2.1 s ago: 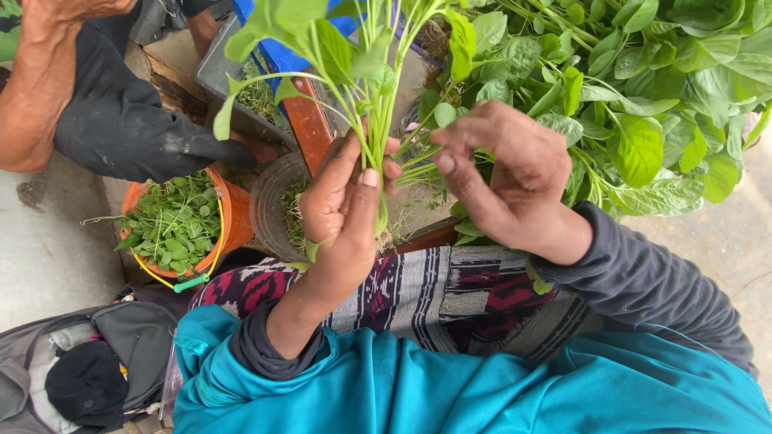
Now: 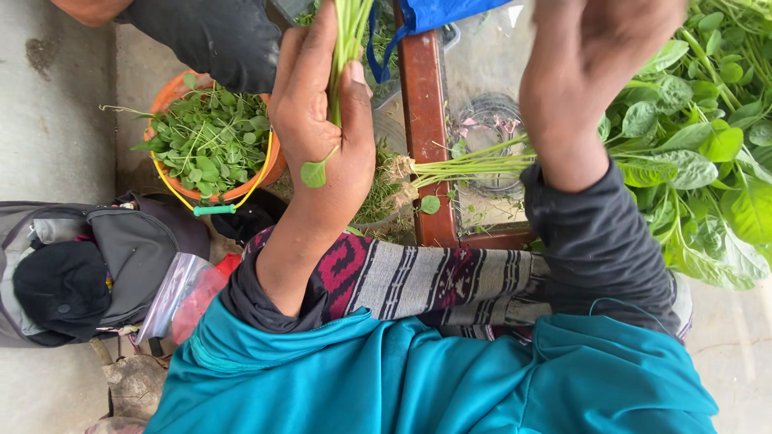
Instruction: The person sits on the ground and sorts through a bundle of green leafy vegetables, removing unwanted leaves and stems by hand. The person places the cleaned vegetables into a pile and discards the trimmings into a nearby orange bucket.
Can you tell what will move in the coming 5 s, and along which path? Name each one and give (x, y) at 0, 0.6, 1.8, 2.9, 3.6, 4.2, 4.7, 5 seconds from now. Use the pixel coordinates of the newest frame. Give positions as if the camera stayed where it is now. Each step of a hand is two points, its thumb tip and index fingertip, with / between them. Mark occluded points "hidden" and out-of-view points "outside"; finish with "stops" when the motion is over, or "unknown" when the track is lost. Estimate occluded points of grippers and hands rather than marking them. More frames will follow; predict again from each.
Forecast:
leafy green bunch with trimmed stems: (350, 30) (382, 12) (421, 37) (388, 39) (489, 120) (490, 121) (468, 54) (449, 18)
leafy green bunch with roots: (513, 163) (513, 163) (513, 163) (513, 163) (525, 159) (524, 149) (488, 73) (461, 32)
left hand: (352, 67)/(336, 9) (366, 64)/outside (417, 84)/(410, 36) (426, 89)/(410, 11) (431, 143)/(451, 114) (425, 156)/(438, 127) (433, 107)/(444, 93) (451, 79)/(455, 59)

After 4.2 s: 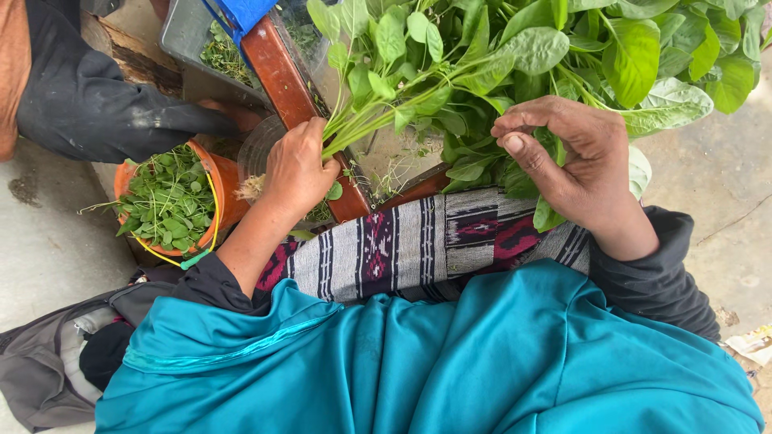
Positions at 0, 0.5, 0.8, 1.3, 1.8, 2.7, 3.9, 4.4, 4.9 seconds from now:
leafy green bunch with trimmed stems: (368, 96) (283, 63) (236, 48) (350, 46) hidden hidden hidden hidden hidden
leafy green bunch with roots: (404, 106) (301, 70) (247, 55) (323, 31) stops
long-stemmed greens with root clump: hidden hidden hidden hidden outside (235, 9) (79, 182) (72, 183) (90, 170)
left hand: (326, 159)/(322, 129) (281, 123)/(279, 107) (274, 94)/(259, 78) (358, 116)/(332, 75) (402, 35)/outside outside (194, 187)/(164, 158) (183, 196)/(156, 171) (205, 193)/(172, 166)
right hand: (511, 136)/(504, 128) (621, 69)/(618, 58) (605, 59)/(606, 44) (511, 15)/(514, 5) (532, 16)/outside (338, 88)/(330, 60) (207, 149)/(188, 144) (206, 164)/(162, 166) (220, 173)/(194, 175)

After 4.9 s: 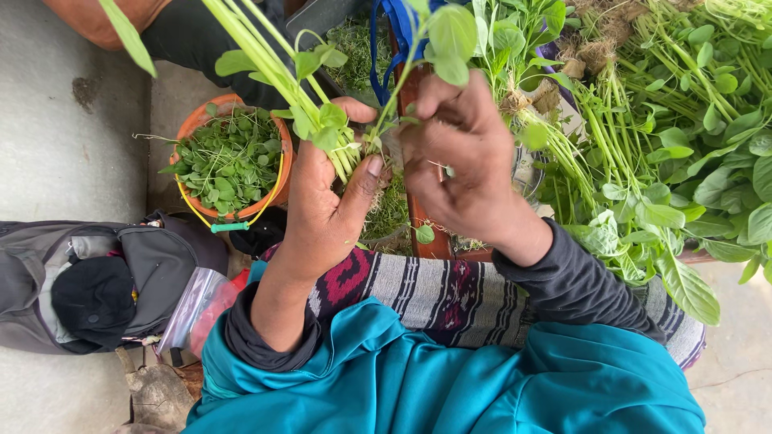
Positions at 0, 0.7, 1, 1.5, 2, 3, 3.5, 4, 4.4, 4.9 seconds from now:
long-stemmed greens with root clump: (289, 84) (362, 80) (332, 99) (358, 96) (336, 90) (302, 92) (293, 97) (314, 93) (343, 95) (338, 93)
handful of small plucked leaves: hidden (428, 111) (415, 142) (432, 181) (412, 171) (439, 126) (420, 124) (440, 119) (414, 179) (394, 133)
left hand: (377, 161)/(363, 122) (362, 154)/(380, 108) (362, 181)/(365, 119) (375, 164)/(365, 104) (376, 151)/(360, 113) (351, 151)/(344, 129) (361, 156)/(340, 130) (373, 152)/(341, 121) (374, 165)/(348, 122) (357, 169)/(352, 128)
right hand: (416, 154)/(406, 147) (417, 153)/(399, 139) (429, 151)/(400, 134) (408, 180)/(390, 158) (402, 167)/(394, 155) (431, 120)/(444, 129) (394, 174)/(374, 155) (412, 119)/(416, 117) (391, 146)/(369, 124) (388, 155)/(353, 130)

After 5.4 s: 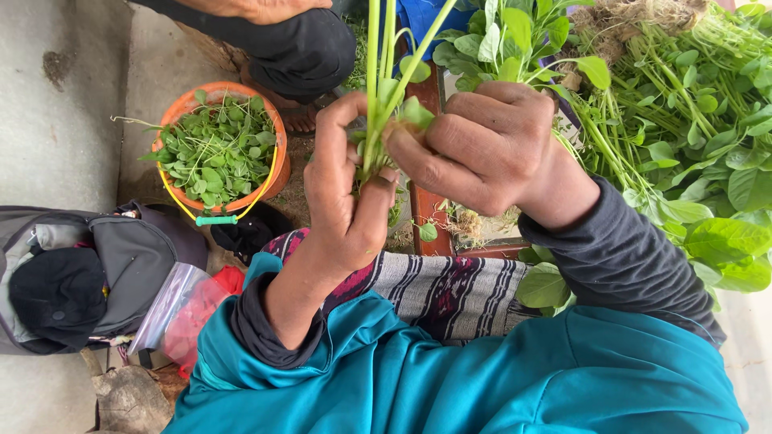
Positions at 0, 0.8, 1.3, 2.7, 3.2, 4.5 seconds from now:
long-stemmed greens with root clump: (380, 78) (338, 69) (441, 127) (495, 43) (408, 40) outside
handful of small plucked leaves: (419, 118) (423, 164) (223, 102) hidden hidden hidden
left hand: (377, 165)/(368, 104) (373, 156)/(343, 112) (423, 197)/(388, 147) (476, 149)/(485, 113) (426, 134)/(423, 100) (410, 116)/(395, 86)
right hand: (415, 137)/(394, 125) (418, 149)/(422, 142) (212, 114)/(203, 106) (541, 69)/(555, 48) (490, 128)/(491, 117) (437, 183)/(436, 165)

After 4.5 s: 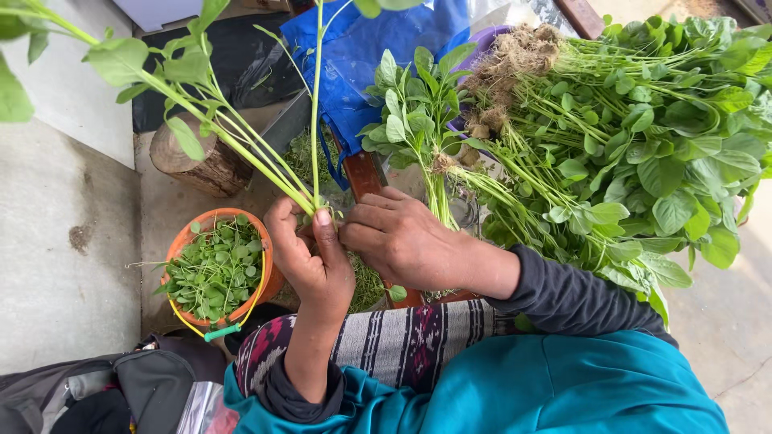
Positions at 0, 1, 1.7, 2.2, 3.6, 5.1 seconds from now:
long-stemmed greens with root clump: (259, 145) (255, 193) (278, 176) (286, 175) (325, 193) (315, 194)
left hand: (321, 213)/(303, 194) (318, 225)/(300, 211) (358, 226)/(306, 185) (351, 230)/(297, 184) (332, 227)/(331, 199) (319, 228)/(326, 202)
right hand: (363, 257)/(354, 243) (345, 230)/(346, 220) (347, 233)/(345, 203) (372, 229)/(353, 214) (392, 171)/(377, 163) (357, 236)/(348, 212)

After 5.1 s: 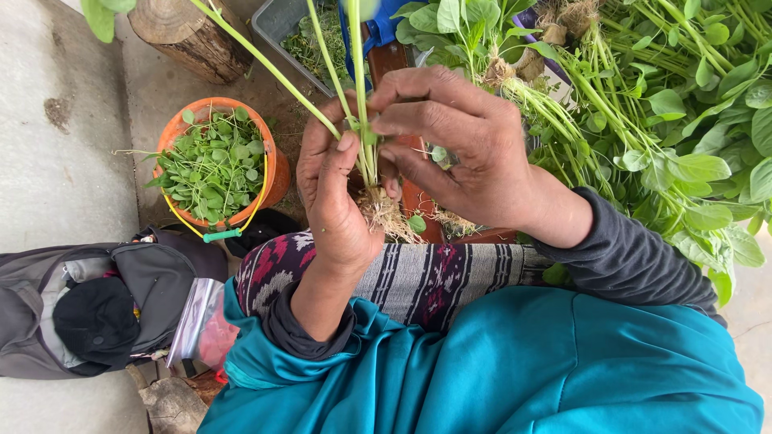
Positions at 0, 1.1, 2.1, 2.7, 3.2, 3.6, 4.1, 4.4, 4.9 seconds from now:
long-stemmed greens with root clump: (338, 90) (277, 83) (290, 84) (315, 89) (315, 92) (297, 92) (244, 104) (264, 96) (288, 109)
left hand: (340, 138)/(351, 104) (396, 146)/(334, 98) (374, 149)/(344, 102) (369, 152)/(353, 87) (355, 135)/(364, 119) (359, 133)/(359, 114) (325, 111)/(314, 106) (332, 108)/(326, 103) (324, 125)/(329, 120)
right hand: (389, 154)/(382, 121) (401, 133)/(412, 124) (390, 141)/(357, 126) (400, 167)/(383, 164) (390, 128)/(400, 131) (384, 130)/(386, 127) (382, 123)/(379, 110) (379, 160)/(350, 140) (397, 121)/(387, 120)

